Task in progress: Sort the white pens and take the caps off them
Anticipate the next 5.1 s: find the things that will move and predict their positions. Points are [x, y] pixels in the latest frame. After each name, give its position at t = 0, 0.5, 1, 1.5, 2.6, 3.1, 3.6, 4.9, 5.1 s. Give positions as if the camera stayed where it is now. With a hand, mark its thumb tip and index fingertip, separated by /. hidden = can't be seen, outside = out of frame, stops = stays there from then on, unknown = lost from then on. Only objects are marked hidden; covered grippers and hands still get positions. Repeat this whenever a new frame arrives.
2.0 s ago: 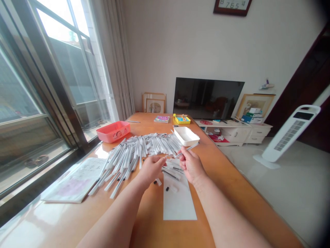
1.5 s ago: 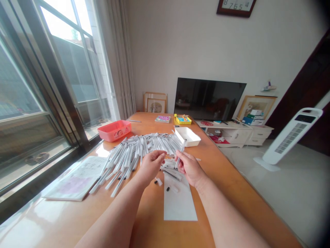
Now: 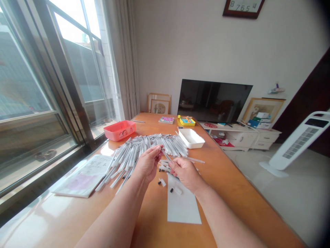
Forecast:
white pen: [169, 161] [169, 161] [170, 160] [172, 157] [178, 156] [187, 156] [188, 155] hidden hidden
left hand: [162, 147]/[162, 146] [162, 147]/[162, 147] [162, 147]/[161, 147] [162, 148]/[157, 155] [164, 152]/[162, 163] [162, 158]/[161, 164] [165, 163]/[167, 165] [162, 160]/[163, 156] [160, 159]/[160, 158]
right hand: [171, 161]/[171, 169] [170, 162]/[172, 168] [169, 164]/[172, 167] [175, 159]/[177, 163] [184, 153]/[185, 155] [189, 153]/[191, 155] [193, 152]/[195, 154] [173, 172]/[170, 173] [177, 170]/[172, 169]

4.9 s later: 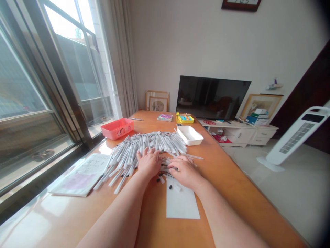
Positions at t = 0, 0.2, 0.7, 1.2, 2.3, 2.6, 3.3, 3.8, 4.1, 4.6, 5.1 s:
white pen: hidden hidden hidden [167, 147] [184, 152] [184, 152] [187, 151] [191, 149] [188, 151] [173, 164] [171, 162]
left hand: [160, 157]/[162, 154] [159, 156]/[158, 156] [155, 157]/[154, 158] [162, 154]/[160, 152] [177, 158]/[175, 167] [177, 158]/[176, 167] [177, 158]/[172, 166] [171, 154]/[169, 164] unknown
right hand: [172, 170]/[168, 170] [175, 167]/[171, 166] [173, 169]/[170, 172] [179, 152]/[177, 151] [184, 147]/[184, 153] [184, 147]/[182, 153] [186, 146]/[184, 152] [195, 143]/[194, 149] [187, 146]/[186, 152] [174, 158]/[173, 170] [172, 159]/[167, 167]

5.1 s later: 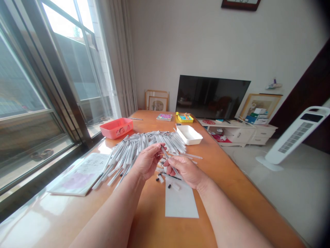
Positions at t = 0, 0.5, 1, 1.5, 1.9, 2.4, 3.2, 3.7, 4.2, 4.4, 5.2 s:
white pen: [170, 161] [168, 159] [167, 159] [166, 158] [166, 159] [166, 157] [171, 156] [174, 156] [179, 157] [183, 158] [202, 147]
left hand: [160, 145]/[164, 144] [160, 144]/[161, 143] [159, 144]/[160, 143] [158, 145]/[160, 144] [158, 145]/[158, 144] [157, 145]/[157, 147] [157, 145]/[157, 156] unknown
right hand: [170, 159]/[166, 166] [169, 156]/[166, 164] [170, 156]/[166, 166] [167, 160]/[168, 168] [168, 159]/[166, 169] [168, 160]/[168, 167] [175, 159]/[175, 161] [178, 159]/[178, 160] [181, 160]/[181, 159] [181, 159]/[181, 157] [209, 144]/[210, 145]

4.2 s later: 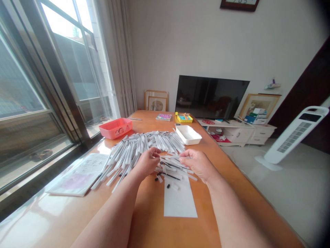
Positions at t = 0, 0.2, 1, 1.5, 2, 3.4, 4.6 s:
white pen: [178, 156] [182, 157] [200, 147] hidden hidden hidden hidden
white pen: hidden hidden hidden hidden hidden [152, 157] [167, 159]
left hand: [159, 160]/[161, 155] [162, 164]/[167, 158] [160, 166]/[166, 164] [166, 170]/[170, 170] [177, 176]/[182, 177] [142, 159]/[142, 155] [161, 147]/[163, 149]
right hand: [180, 160]/[180, 159] [180, 159]/[180, 157] [207, 144]/[209, 145] [183, 160]/[183, 160] [185, 163]/[182, 162] [184, 156]/[182, 155] [168, 156]/[165, 167]

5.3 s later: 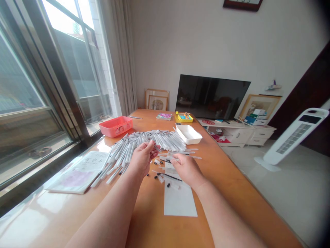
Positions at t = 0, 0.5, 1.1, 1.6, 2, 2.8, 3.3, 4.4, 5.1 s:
white pen: [167, 156] [173, 155] [166, 153] [166, 152] [169, 149] [174, 148] stops
left hand: [155, 141]/[155, 145] [170, 150]/[172, 152] [155, 142]/[156, 138] [155, 142]/[155, 141] [159, 143]/[159, 147] [162, 145]/[160, 157] [165, 148]/[164, 155] [164, 146]/[164, 158] [165, 147]/[164, 160]
right hand: [172, 160]/[172, 159] [173, 154]/[169, 158] [171, 157]/[169, 163] [172, 157]/[172, 162] [181, 149]/[180, 154] [187, 144]/[185, 149] stops

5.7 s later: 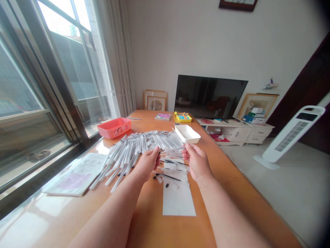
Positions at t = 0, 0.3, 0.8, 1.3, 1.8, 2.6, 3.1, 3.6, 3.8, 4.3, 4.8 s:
white pen: [173, 150] [181, 151] [182, 152] [178, 154] hidden hidden hidden hidden hidden hidden hidden
white pen: hidden hidden hidden hidden hidden hidden hidden hidden hidden [176, 152] [185, 149]
left hand: [161, 147]/[159, 159] [159, 150]/[157, 158] [150, 149]/[148, 154] [161, 156]/[160, 157] [139, 148]/[140, 147] [144, 155]/[147, 157] [153, 152]/[154, 148] [147, 153]/[148, 156] [143, 153]/[145, 152] [172, 158]/[169, 154] [173, 157]/[171, 163]
right hand: [187, 144]/[184, 147] [193, 144]/[191, 148] [192, 148]/[191, 150] [186, 151]/[184, 150] [181, 153]/[178, 153] [173, 159]/[170, 159] [173, 158]/[171, 158] [173, 157]/[171, 158] [173, 157]/[171, 158] [178, 147]/[175, 151] [182, 145]/[181, 151]

